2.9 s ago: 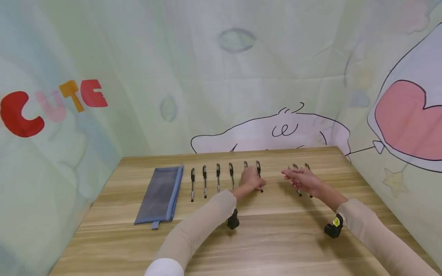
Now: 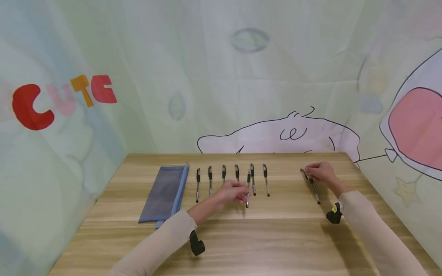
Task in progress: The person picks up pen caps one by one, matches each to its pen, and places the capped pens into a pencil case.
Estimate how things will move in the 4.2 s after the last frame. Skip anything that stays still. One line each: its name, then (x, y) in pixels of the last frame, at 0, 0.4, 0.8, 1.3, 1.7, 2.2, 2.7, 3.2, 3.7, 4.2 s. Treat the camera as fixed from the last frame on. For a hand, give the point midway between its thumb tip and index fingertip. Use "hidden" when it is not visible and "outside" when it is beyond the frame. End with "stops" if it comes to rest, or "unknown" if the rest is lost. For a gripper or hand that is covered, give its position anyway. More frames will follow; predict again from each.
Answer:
black gel pen: (249, 189) (247, 190) (251, 192) (262, 192) (265, 191) (266, 191) (262, 189) stops
pen cap with black clip: (303, 173) (302, 170) (295, 168) (275, 164) (270, 163) (269, 163) (264, 167) stops
left hand: (241, 188) (240, 191) (243, 191) (254, 190) (257, 189) stops
right hand: (296, 168) (292, 172) (285, 169) (265, 162) (260, 162) (258, 163) (256, 167) stops

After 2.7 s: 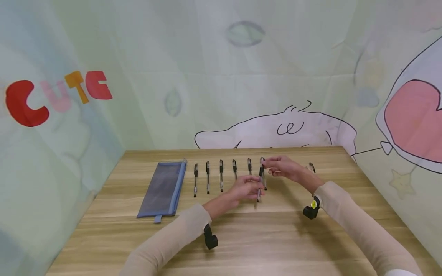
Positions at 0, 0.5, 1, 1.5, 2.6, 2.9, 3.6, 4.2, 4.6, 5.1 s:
black gel pen: (260, 183) (260, 183) (259, 182) (259, 181) (277, 169) stops
black gel pen: (309, 180) (309, 180) (309, 180) (309, 180) (309, 180) (309, 180) (309, 180) (311, 173) (308, 171) (296, 169)
pen cap with black clip: (262, 162) (261, 163) (261, 164) (261, 165) (275, 159) stops
left hand: (254, 182) (254, 183) (253, 181) (254, 181) (270, 172) (269, 174) (294, 178) (305, 189) (300, 187) (288, 183)
right hand: (253, 162) (251, 164) (250, 166) (252, 164) (286, 168) (291, 169) (306, 170) (317, 173) stops

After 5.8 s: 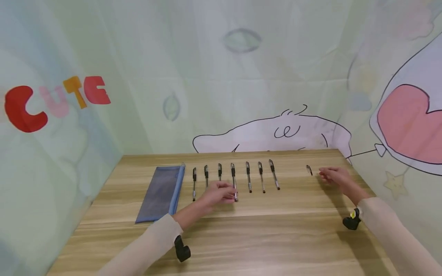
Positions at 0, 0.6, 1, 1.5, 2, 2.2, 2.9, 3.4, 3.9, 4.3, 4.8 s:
black gel pen: (235, 184) (238, 189) (241, 190) (246, 190) (251, 191) (251, 191) (252, 192) (253, 191) (247, 194) stops
pen cap with black clip: (309, 169) (308, 167) (302, 168) (283, 162) (271, 162) (266, 161) (258, 163) (254, 168) (247, 174) stops
left hand: (228, 189) (231, 194) (235, 196) (239, 195) (243, 195) (243, 195) (244, 196) (246, 196) (242, 195) stops
right hand: (307, 170) (299, 169) (294, 170) (276, 164) (261, 165) (256, 161) (247, 162) (243, 166) (239, 174) (238, 172) (240, 170)

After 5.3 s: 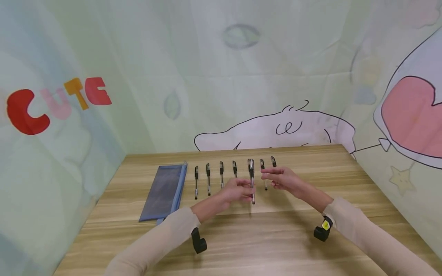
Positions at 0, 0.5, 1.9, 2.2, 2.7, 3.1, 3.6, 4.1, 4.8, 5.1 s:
black gel pen: (253, 182) (259, 178) (296, 171) stops
pen cap with black clip: (252, 165) (259, 161) (293, 159) stops
left hand: (246, 187) (252, 181) (286, 176) (285, 176) (283, 171) (271, 171) (211, 175) (166, 186) (167, 193) (171, 193)
right hand: (254, 173) (272, 175) (301, 186) (304, 186) (304, 187) (299, 185) (288, 182) (274, 178) (245, 174) (232, 176)

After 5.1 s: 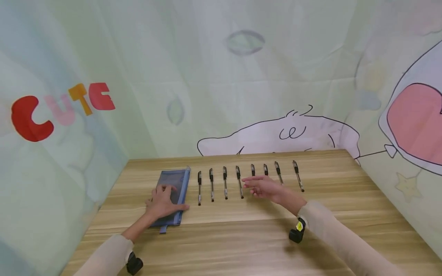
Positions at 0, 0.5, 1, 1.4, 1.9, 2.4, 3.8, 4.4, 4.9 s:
black gel pen: (200, 188) (200, 188) (200, 188) (200, 188) (200, 188) (200, 188) (180, 188) (175, 198) hidden
left hand: (174, 198) (171, 196) (170, 193) (169, 192) (168, 193) (167, 193) (168, 188) (168, 190) (166, 192)
right hand: (236, 181) (218, 175) (202, 173) (194, 174) (191, 184) (192, 185) (173, 186) (170, 189) (191, 179)

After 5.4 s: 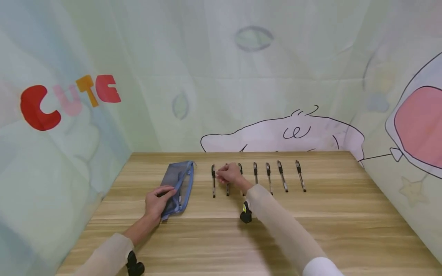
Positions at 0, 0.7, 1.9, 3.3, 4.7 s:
black gel pen: (213, 181) (213, 181) (199, 181) (186, 192) hidden
right hand: (209, 172) (204, 176) (191, 173) (179, 193) (217, 168)

